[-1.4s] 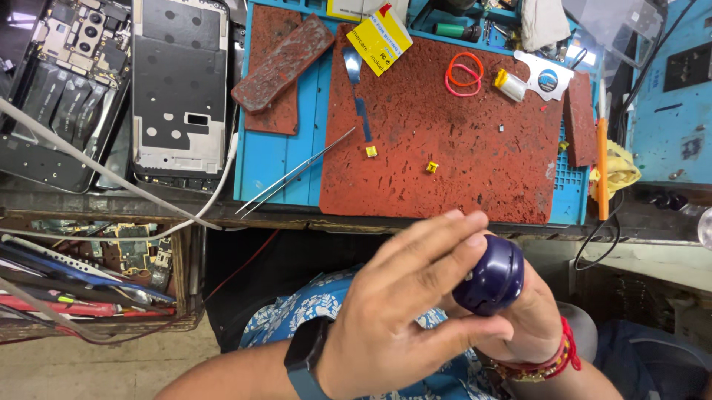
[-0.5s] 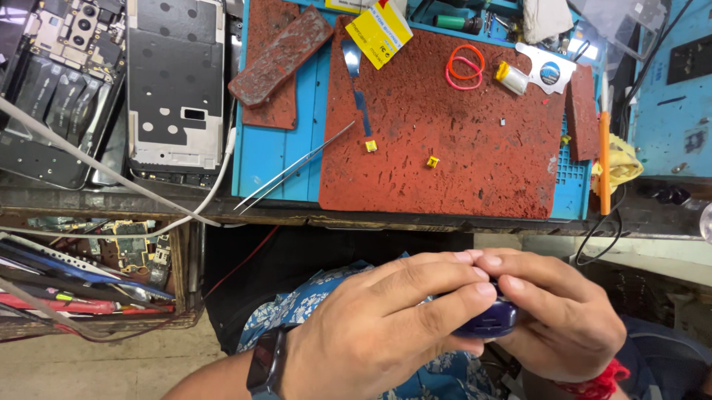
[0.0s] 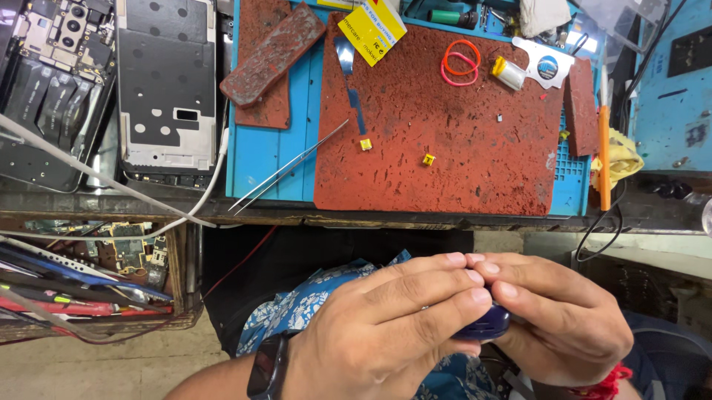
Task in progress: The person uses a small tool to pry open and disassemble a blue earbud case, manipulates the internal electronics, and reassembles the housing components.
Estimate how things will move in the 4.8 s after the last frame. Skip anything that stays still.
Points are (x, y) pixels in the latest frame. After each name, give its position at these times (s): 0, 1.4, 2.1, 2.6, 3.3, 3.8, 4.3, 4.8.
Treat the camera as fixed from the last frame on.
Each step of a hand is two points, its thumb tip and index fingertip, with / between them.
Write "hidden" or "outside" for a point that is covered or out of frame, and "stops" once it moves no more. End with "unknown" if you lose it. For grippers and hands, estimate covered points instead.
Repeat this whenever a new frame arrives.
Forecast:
blue earbud case bottom shell: (473, 319) (440, 279) (421, 259) (424, 271) (399, 258) (400, 266) (395, 270) (391, 261)
blue earbud case lid: (493, 324) (466, 283) (461, 263) (455, 278) (490, 250) (478, 275) (496, 269) (494, 254)
blue inner tray with circuit board and battery: hidden (454, 279) (444, 259) (442, 267) (470, 248) (459, 273) (452, 266) (444, 257)
left hand: (467, 349)/(482, 297) (448, 332)/(447, 242) (436, 298)/(440, 217) (436, 304)/(451, 229) (447, 286)/(445, 218) (454, 323)/(459, 253) (438, 303)/(457, 243) (426, 275)/(449, 230)
right hand: (478, 315)/(499, 278) (453, 316)/(478, 247) (448, 304)/(474, 233) (448, 309)/(468, 245) (474, 294)/(484, 217) (468, 324)/(470, 235) (506, 301)/(478, 230) (508, 277)/(472, 218)

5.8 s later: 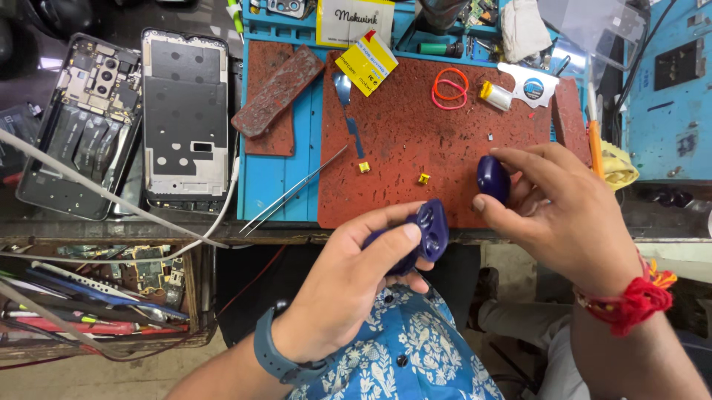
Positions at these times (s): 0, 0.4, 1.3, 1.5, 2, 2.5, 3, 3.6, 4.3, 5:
blue earbud case bottom shell: (389, 251) (385, 220) (380, 266) (403, 271) (408, 268) (404, 263) (408, 272) (398, 254) (329, 226) (348, 222)
blue earbud case lid: (493, 181) (499, 171) (458, 235) (441, 238) (433, 238) (426, 244) (444, 242) (427, 212) (328, 176) (342, 174)
blue inner tray with circuit board and battery: (431, 230) (409, 180) (389, 187) (389, 187) (389, 187) (389, 187) (389, 187) (389, 187) (390, 188) (448, 190)
left hand: (409, 230)/(434, 212) (408, 180)/(415, 174) (358, 213)/(399, 235) (381, 221)/(419, 241) (389, 216)/(424, 240) (384, 207)/(416, 240) (386, 211)/(422, 221) (365, 202)/(421, 222) (275, 195)/(341, 193) (294, 199)/(355, 185)
right hand: (485, 204)/(499, 155) (491, 192)/(503, 149) (485, 245)/(436, 207) (465, 250)/(425, 216) (451, 264)/(412, 223) (437, 285)/(411, 226) (471, 248)/(425, 228) (476, 191)/(436, 185) (416, 218)/(382, 187) (488, 197)/(448, 170)

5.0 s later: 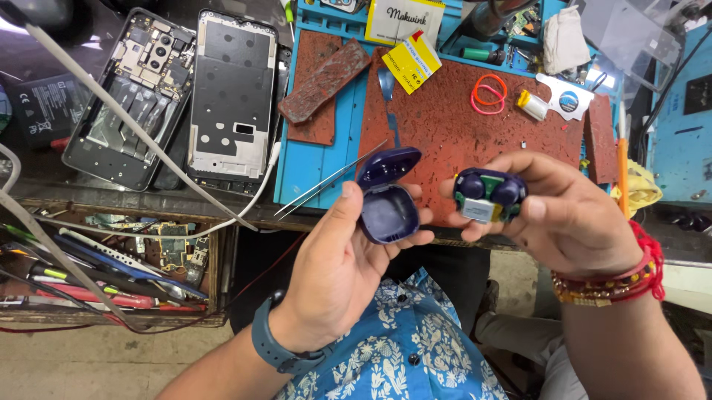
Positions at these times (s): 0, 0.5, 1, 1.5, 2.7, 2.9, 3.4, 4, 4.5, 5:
blue earbud case bottom shell: (389, 214) (404, 219) (409, 224) (413, 237) (418, 241) (417, 242) (416, 238) (415, 240) (422, 252) (426, 246)
blue earbud case lid: (388, 168) (406, 172) (413, 177) (425, 185) (431, 192) (432, 194) (428, 189) (432, 193) (442, 209) (432, 195)
blue inner tray with circuit board and battery: (488, 194) (508, 194) (513, 199) (430, 229) (428, 234) (426, 235) (423, 231) (422, 234) (429, 247) (429, 240)
left hand: (340, 186)/(398, 180) (359, 191)/(414, 188) (366, 192)/(423, 187) (381, 197)/(438, 192) (385, 209)/(435, 198) (386, 210)/(436, 197) (386, 210)/(435, 205) (388, 215)/(437, 205) (418, 266)/(439, 204) (415, 238)/(443, 199)
right hand: (530, 204)/(489, 175) (549, 203)/(503, 153) (535, 207)/(513, 159) (459, 255)/(463, 232) (440, 263)/(444, 245) (438, 266)/(441, 247) (439, 258)/(439, 237) (438, 265)/(438, 243) (449, 279)/(448, 260) (437, 281)/(442, 244)

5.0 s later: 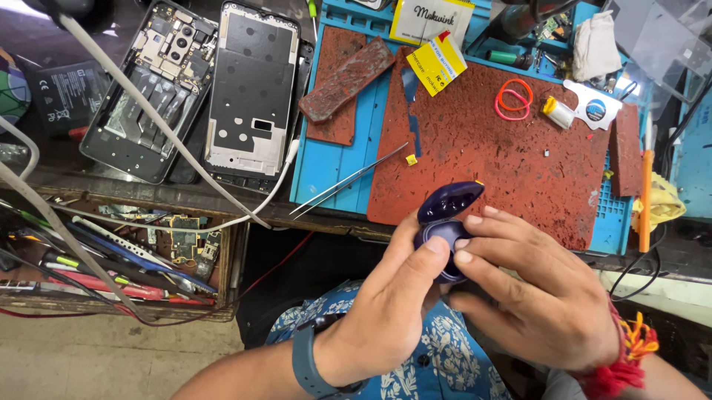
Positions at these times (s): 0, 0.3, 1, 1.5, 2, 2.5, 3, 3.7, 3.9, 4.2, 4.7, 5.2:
blue earbud case bottom shell: (442, 253) (448, 259) (456, 328) (461, 352) (445, 343) (457, 282) (473, 235) (474, 222) (473, 243) (487, 302) (457, 283) (454, 294)
blue earbud case lid: (451, 201) (462, 205) (458, 360) (462, 381) (448, 372) (463, 235) (477, 185) (484, 176) (481, 225) (492, 332) (455, 270) (455, 285)
blue inner tray with circuit board and battery: (445, 247) (450, 252) hidden hidden hidden (457, 276) (474, 229) (475, 215) hidden hidden hidden hidden
left hand: (432, 245)/(461, 205) (433, 242)/(469, 214) (430, 336)/(453, 303) (435, 355)/(455, 330) (423, 343)/(439, 316) (454, 272)/(452, 292) (467, 226)/(453, 282) (475, 218)/(470, 258) (476, 258)/(471, 252) (461, 314)/(499, 272) (464, 310)/(467, 241) (458, 329)/(456, 263)
right hand: (451, 290)/(460, 252) (457, 290)/(467, 261) (469, 337)/(470, 295) (475, 357)/(471, 319) (466, 347)/(457, 313) (474, 272)/(463, 306) (492, 226)/(508, 280) (488, 217)/(493, 264) (477, 251)/(462, 270) (486, 300)/(480, 265) (495, 277)/(466, 251) (488, 303)/(465, 263)

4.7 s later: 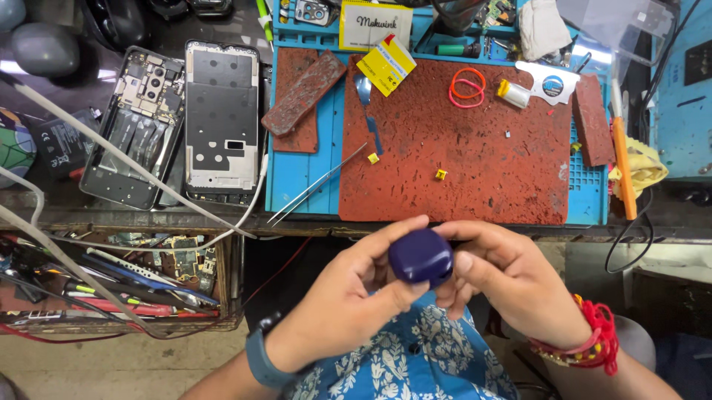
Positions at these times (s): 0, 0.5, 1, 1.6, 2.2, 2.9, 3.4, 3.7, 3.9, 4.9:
blue earbud case bottom shell: (423, 267) (421, 278) (429, 299) (407, 309) (436, 271) (447, 266) (448, 274) stops
blue earbud case lid: (419, 254) (421, 269) (448, 284) (424, 273) (440, 227) (444, 225) (455, 235) (457, 241) (456, 239) (456, 249)
blue inner tray with circuit board and battery: hidden hidden (432, 298) (407, 306) (437, 267) (448, 262) (451, 270) (448, 273) (447, 274) (451, 282)
dark blue earbud: (689, 202) (689, 202) (689, 202) (689, 202) hidden hidden (463, 263) (461, 262) (463, 260) (474, 265)
left hand: (422, 290)/(426, 225) (420, 310)/(423, 248) (431, 333)/(442, 271) (382, 280)/(428, 281) (406, 250)/(453, 242) (417, 258)/(461, 228) (427, 269)/(463, 235) (427, 273)/(463, 243) (427, 271)/(465, 244) (434, 285)/(459, 234)
right hand: (462, 258)/(436, 236) (455, 283)/(434, 248) (458, 299)/(447, 260) (450, 278)/(430, 262) (709, 194)/outside outside (464, 296)/(472, 266) (456, 297)/(458, 270) (457, 302)/(461, 268) (471, 286)/(488, 254)

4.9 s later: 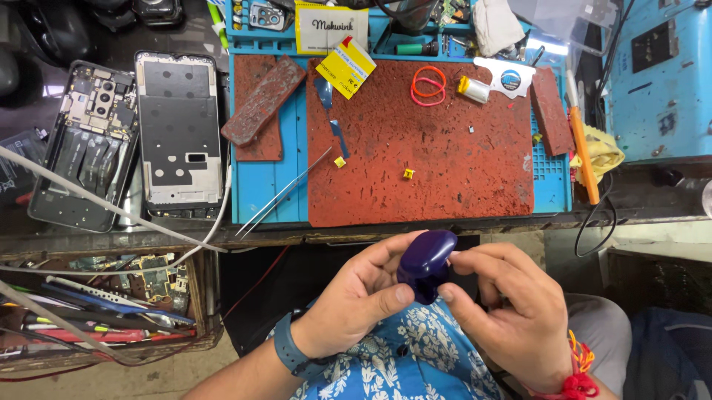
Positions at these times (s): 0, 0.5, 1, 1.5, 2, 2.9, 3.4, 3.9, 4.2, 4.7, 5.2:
blue earbud case bottom shell: (423, 281) (427, 287) (423, 281) (424, 282) (408, 275) (385, 259) (387, 269) (404, 271) (410, 270) (415, 279) (409, 281)
blue earbud case lid: (427, 254) (431, 261) (430, 259) (429, 259) (407, 241) (379, 222) (379, 235) (398, 236) (406, 236) (419, 250) (417, 256)
blue inner tray with circuit board and battery: (425, 288) (427, 292) (421, 285) (415, 279) (409, 273) (385, 256) (388, 267) (404, 269) (410, 268) (417, 280) (411, 287)
dark blue earbud: (444, 270) hidden hidden hidden (526, 146) (522, 143) stops
dark blue earbud: (671, 177) (671, 177) (671, 177) (671, 177) (671, 177) (671, 177) hidden hidden hidden (442, 271) (435, 273)
left hand: (407, 293)/(430, 237) (409, 296)/(432, 241) (413, 295)/(427, 235) (410, 296)/(426, 235) (386, 284)/(414, 231) (355, 264)/(395, 221) (357, 271)/(397, 228) (373, 276)/(412, 231) (381, 275)/(417, 231) (395, 285)/(421, 236) (393, 290)/(417, 238)
right hand: (446, 288)/(459, 256) (448, 288)/(455, 258) (435, 300)/(435, 269) (440, 298)/(439, 268) (522, 156)/(533, 141) (421, 135)/(424, 126) (638, 142)/(643, 133) (674, 183)/(687, 179) (686, 184)/(702, 183) (449, 289)/(455, 271) (434, 294)/(437, 255)

